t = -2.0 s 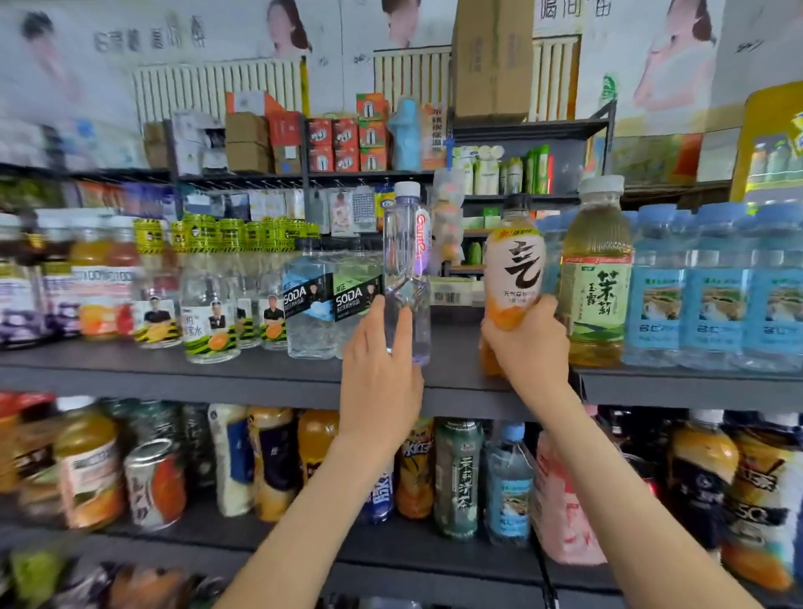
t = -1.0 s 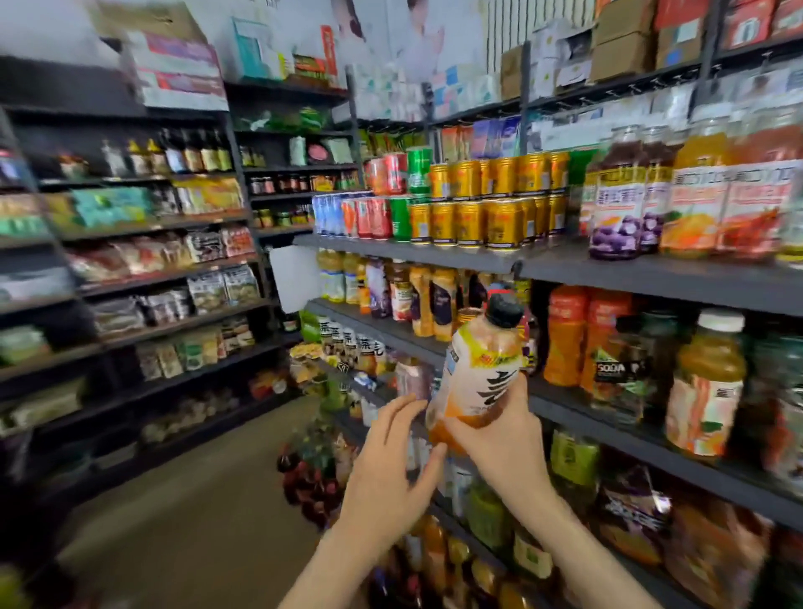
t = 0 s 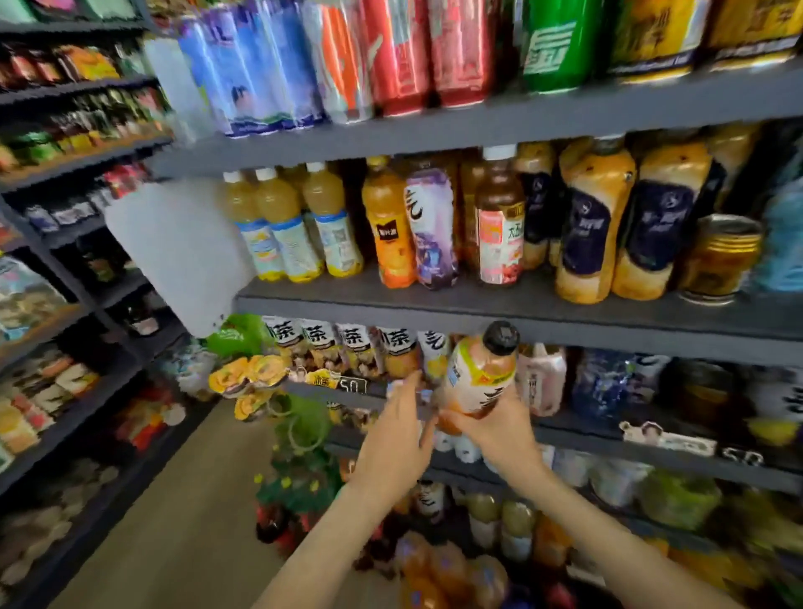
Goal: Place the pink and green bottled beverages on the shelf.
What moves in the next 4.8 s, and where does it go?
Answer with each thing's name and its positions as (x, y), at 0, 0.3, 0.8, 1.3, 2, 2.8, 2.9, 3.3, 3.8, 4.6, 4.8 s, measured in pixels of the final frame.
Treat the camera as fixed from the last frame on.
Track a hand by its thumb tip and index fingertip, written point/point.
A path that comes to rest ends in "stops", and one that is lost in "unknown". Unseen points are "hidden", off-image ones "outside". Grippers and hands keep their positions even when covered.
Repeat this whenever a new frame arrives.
white and orange sparkling water bottle with black cap: (477, 377) (525, 411) (559, 401) (631, 423) (651, 428) (545, 359) stops
large pink peach oolong tea bottle: (541, 377) (541, 377) (541, 377) (534, 367) (499, 386) (438, 411) (462, 434) outside outside outside (783, 600)
left hand: (437, 410)/(416, 361) (432, 423)/(432, 383) (472, 409)/(467, 378) (545, 405)/(501, 355) (538, 416)/(471, 375) (466, 449)/(412, 384) (491, 479)/(437, 399) outside/(680, 594) outside outside/(797, 592) outside/(759, 565)
right hand: (444, 409)/(473, 372) (472, 429)/(510, 403) (497, 416)/(536, 402) (556, 431)/(600, 422) (575, 433)/(605, 427) (509, 399)/(541, 383) (495, 430)/(514, 395) outside/(692, 582) outside outside (767, 601)/outside

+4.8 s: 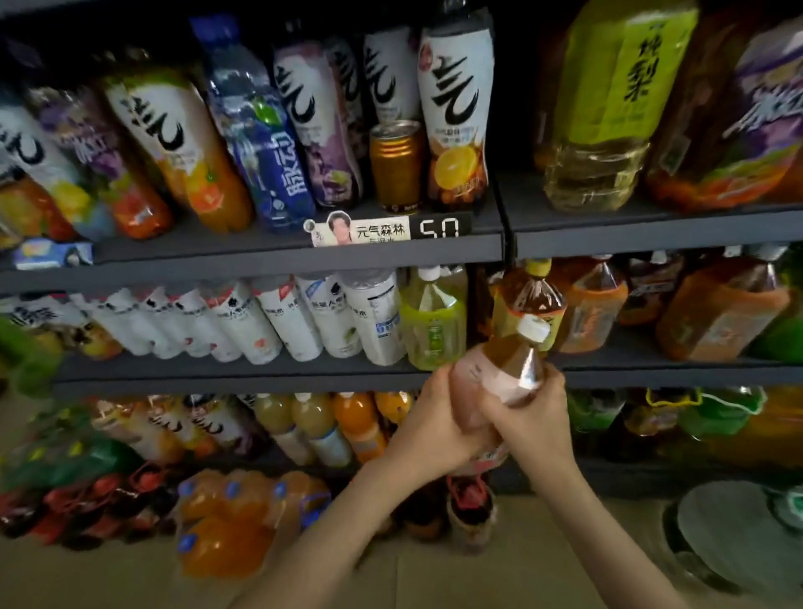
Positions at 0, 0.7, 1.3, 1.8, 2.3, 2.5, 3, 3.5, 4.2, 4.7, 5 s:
large pink peach oolong tea bottle: (496, 392) (522, 386) (496, 383) (441, 318) stops
large green tea bottle with white cap: (433, 318) (441, 322) (379, 388) (348, 389) (394, 402) (420, 427) (463, 435) (541, 396) hidden hidden hidden
left hand: (509, 421)/(472, 360) (473, 321)/(415, 286) (385, 364)/(325, 339) (349, 368)/(281, 337) (403, 378)/(347, 342) (438, 407)/(385, 359) (467, 442)/(456, 400) (572, 424)/(529, 347) unknown
right hand: (462, 390)/(523, 358) (499, 397)/(580, 338) (470, 387)/(538, 341) (399, 316)/(470, 289) (417, 414)/(447, 339) (406, 458)/(428, 391) (471, 450)/(470, 402) (549, 429)/(549, 353) unknown

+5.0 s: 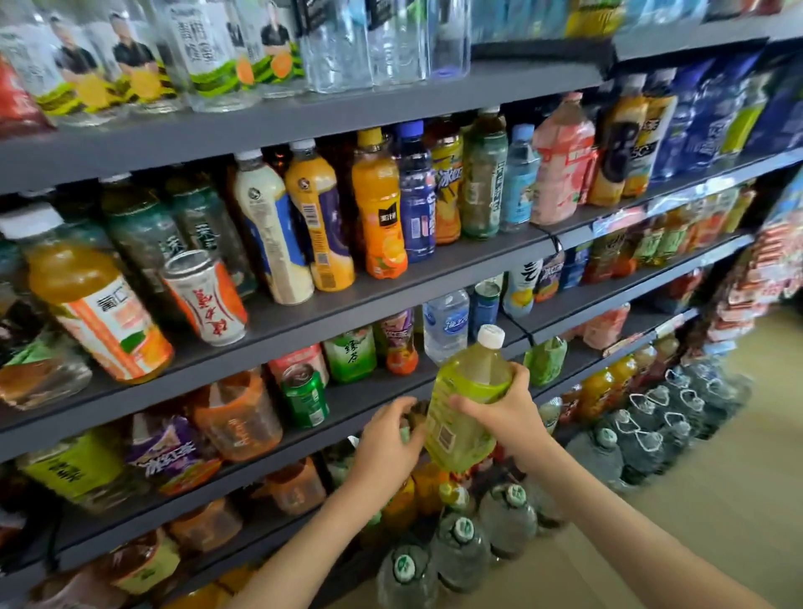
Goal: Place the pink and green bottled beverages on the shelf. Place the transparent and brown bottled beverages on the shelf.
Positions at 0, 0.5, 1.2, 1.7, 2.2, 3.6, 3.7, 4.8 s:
large green tea bottle with white cap: (467, 402) (545, 344) (527, 327) (470, 325) (447, 319) stops
clear bottle with blue label and white cap: (445, 326) (445, 326) (443, 317) (416, 378) (421, 378) (518, 368) (519, 368) (523, 373)
left hand: (424, 421)/(416, 395) (479, 352)/(450, 340) (471, 323)/(434, 326) (447, 384)/(411, 384) (456, 387)/(412, 382) (512, 398)/(495, 370) (515, 401)/(503, 370) (546, 169)/(514, 148)
right hand: (447, 399)/(497, 364) (530, 343)/(555, 316) (516, 331)/(536, 307) (449, 334)/(485, 299) (457, 344)/(469, 312) (523, 376)/(530, 352) (528, 375)/(533, 352) (576, 162)/(580, 114)

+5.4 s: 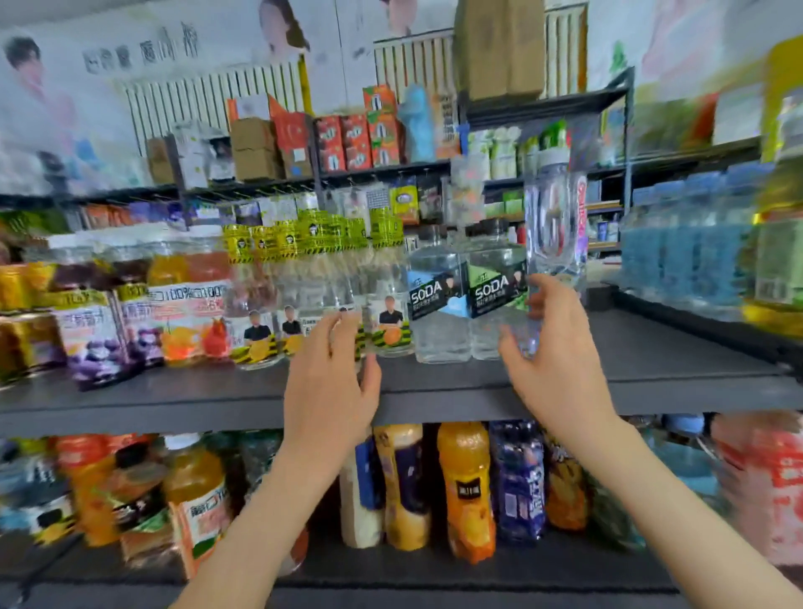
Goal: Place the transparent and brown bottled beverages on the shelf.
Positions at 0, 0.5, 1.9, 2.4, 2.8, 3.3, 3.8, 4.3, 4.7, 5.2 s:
amber jasmine tea bottle with pale green label: (780, 239) (780, 239) (787, 225) outside outside outside outside outside outside outside
left hand: (367, 353)/(350, 319) (475, 328)/(468, 299) (725, 351)/(704, 314) outside outside outside outside outside outside outside
right hand: (504, 328)/(525, 277) (494, 327)/(497, 298) (755, 277)/outside outside outside outside outside outside outside outside

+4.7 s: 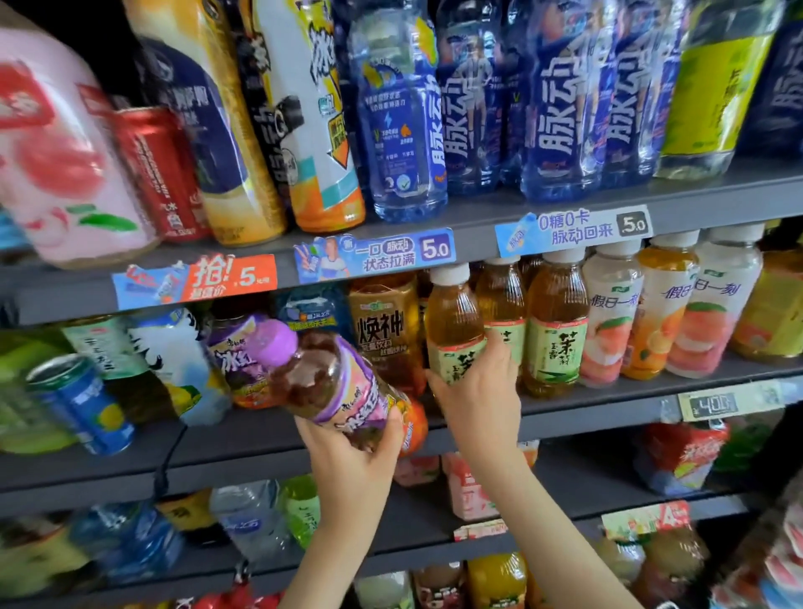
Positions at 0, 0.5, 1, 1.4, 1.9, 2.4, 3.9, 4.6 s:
amber jasmine tea bottle with pale green label: (457, 339) (402, 260) (402, 260) hidden hidden hidden hidden hidden
brown iced tea bottle with purple cap and label: (339, 387) (317, 349) outside hidden hidden hidden hidden outside
left hand: (391, 406)/(326, 377) (382, 405)/(316, 338) outside/(7, 271) unknown
right hand: (425, 366)/(490, 324) (373, 366)/(387, 341) outside/(51, 180) unknown

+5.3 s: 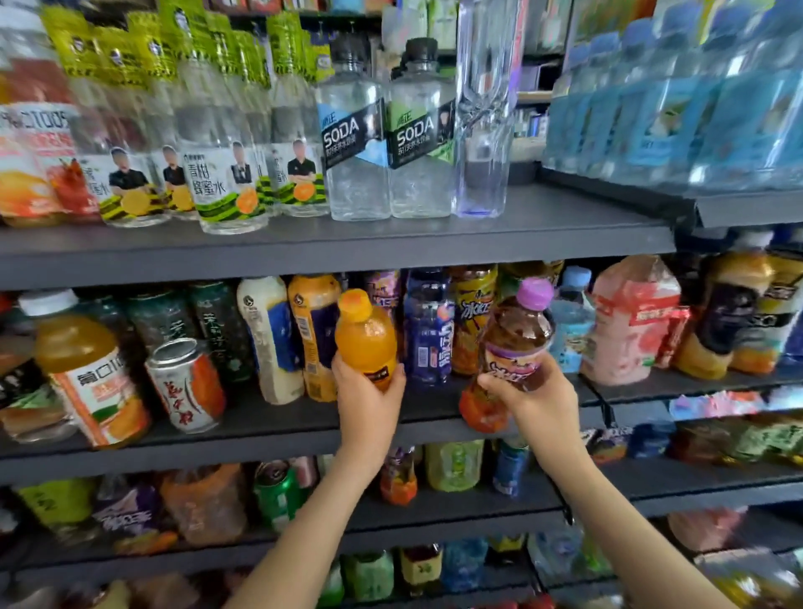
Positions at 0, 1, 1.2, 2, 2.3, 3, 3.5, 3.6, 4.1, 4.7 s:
brown iced tea bottle with purple cap and label: (508, 355) (374, 331) (346, 346) hidden hidden hidden hidden hidden hidden hidden
orange juice bottle with yellow cap and black logo: (365, 345) (239, 405) (128, 476) outside outside outside outside outside outside outside
left hand: (402, 364)/(354, 345) (286, 439)/(247, 398) (194, 505)/(141, 469) outside outside outside outside outside outside outside
right hand: (482, 378)/(506, 351) (359, 358)/(404, 331) (209, 470)/(241, 430) outside outside outside outside outside outside outside

